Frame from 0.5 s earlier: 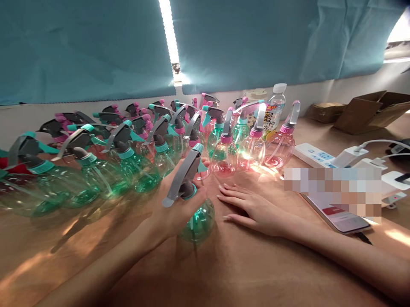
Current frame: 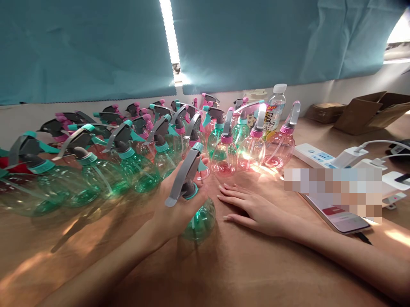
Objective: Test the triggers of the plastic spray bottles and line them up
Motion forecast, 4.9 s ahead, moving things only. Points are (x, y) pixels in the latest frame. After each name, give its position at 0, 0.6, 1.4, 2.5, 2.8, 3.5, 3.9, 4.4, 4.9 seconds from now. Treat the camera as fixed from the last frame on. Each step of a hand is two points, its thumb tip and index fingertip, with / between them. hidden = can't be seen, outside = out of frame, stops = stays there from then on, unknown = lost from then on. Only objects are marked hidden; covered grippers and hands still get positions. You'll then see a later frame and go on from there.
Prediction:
green spray bottle with grey and teal trigger: (194, 205) (195, 205) (194, 205) (195, 205) (194, 208) (195, 208) (195, 208) (196, 205) (177, 217)
left hand: (203, 185)/(207, 159) (202, 183)/(206, 166) (206, 181)/(207, 160) (204, 184)/(207, 161) (203, 192)/(206, 179) unknown

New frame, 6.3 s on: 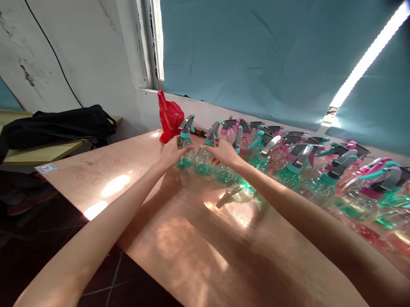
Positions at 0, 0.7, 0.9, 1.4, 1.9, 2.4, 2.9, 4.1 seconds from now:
green spray bottle with grey and teal trigger: (206, 153) (206, 155) (206, 155) (211, 180) (350, 257) (408, 262) (390, 244) (388, 242)
left hand: (195, 147)/(185, 139) (194, 149)/(185, 141) (194, 151)/(182, 137) (198, 167)/(185, 154) outside/(391, 209) outside outside outside
right hand: (198, 147)/(205, 145) (199, 149)/(204, 146) (200, 149)/(204, 146) (207, 176)/(214, 166) (351, 261)/(356, 254) outside/(403, 251) (378, 272)/(353, 237) (383, 279)/(356, 238)

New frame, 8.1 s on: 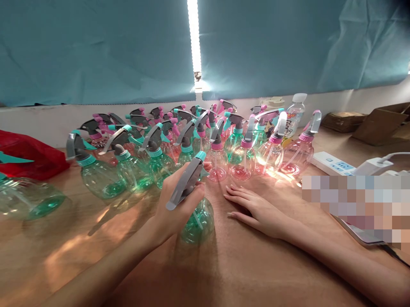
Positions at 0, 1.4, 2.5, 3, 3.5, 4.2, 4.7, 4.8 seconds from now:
left hand: (203, 184)/(209, 173) (203, 184)/(209, 172) (201, 188)/(203, 188) (204, 185)/(209, 179) (204, 183)/(209, 171) (207, 185)/(213, 168) stops

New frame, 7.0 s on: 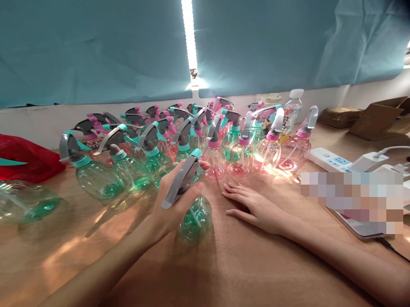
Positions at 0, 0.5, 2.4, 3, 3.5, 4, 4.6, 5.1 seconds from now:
green spray bottle with grey and teal trigger: (192, 202) (192, 202) (191, 206) (192, 203) (192, 204) (190, 205) (190, 208) (97, 247)
left hand: (200, 184)/(208, 166) (201, 181)/(209, 165) (197, 187)/(203, 186) (201, 184)/(212, 169) (201, 185)/(211, 165) (209, 185)/(206, 161) (205, 211)/(193, 179) (96, 253)/(102, 224)
right hand: (229, 214)/(221, 193) (229, 214)/(220, 193) (229, 214)/(221, 193) (229, 214)/(221, 193) (228, 214)/(220, 194) (228, 213)/(220, 196) (224, 209)/(217, 196) (148, 216)/(149, 204)

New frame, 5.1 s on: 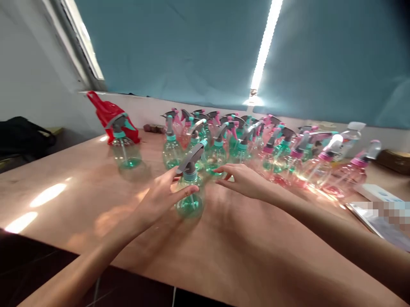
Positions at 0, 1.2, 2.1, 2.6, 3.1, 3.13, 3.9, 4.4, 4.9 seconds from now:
green spray bottle with grey and teal trigger: (190, 186) (148, 152) (147, 146) stops
green spray bottle with grey and teal trigger: (172, 147) (171, 151) (170, 152) (175, 189) (245, 207) (249, 207) (258, 185) stops
left hand: (198, 185)/(193, 173) (149, 148)/(144, 138) (134, 164)/(124, 147) (184, 178)/(172, 154) (255, 186)/(263, 172) (257, 186)/(265, 173) (267, 172)/(270, 170) (267, 174)/(274, 174) (265, 173)/(273, 167)
right hand: (216, 181)/(213, 175) (167, 154)/(173, 146) (164, 155)/(172, 147) (168, 200)/(172, 183) (250, 229)/(245, 199) (256, 227)/(249, 199) (257, 202)/(248, 189) stops

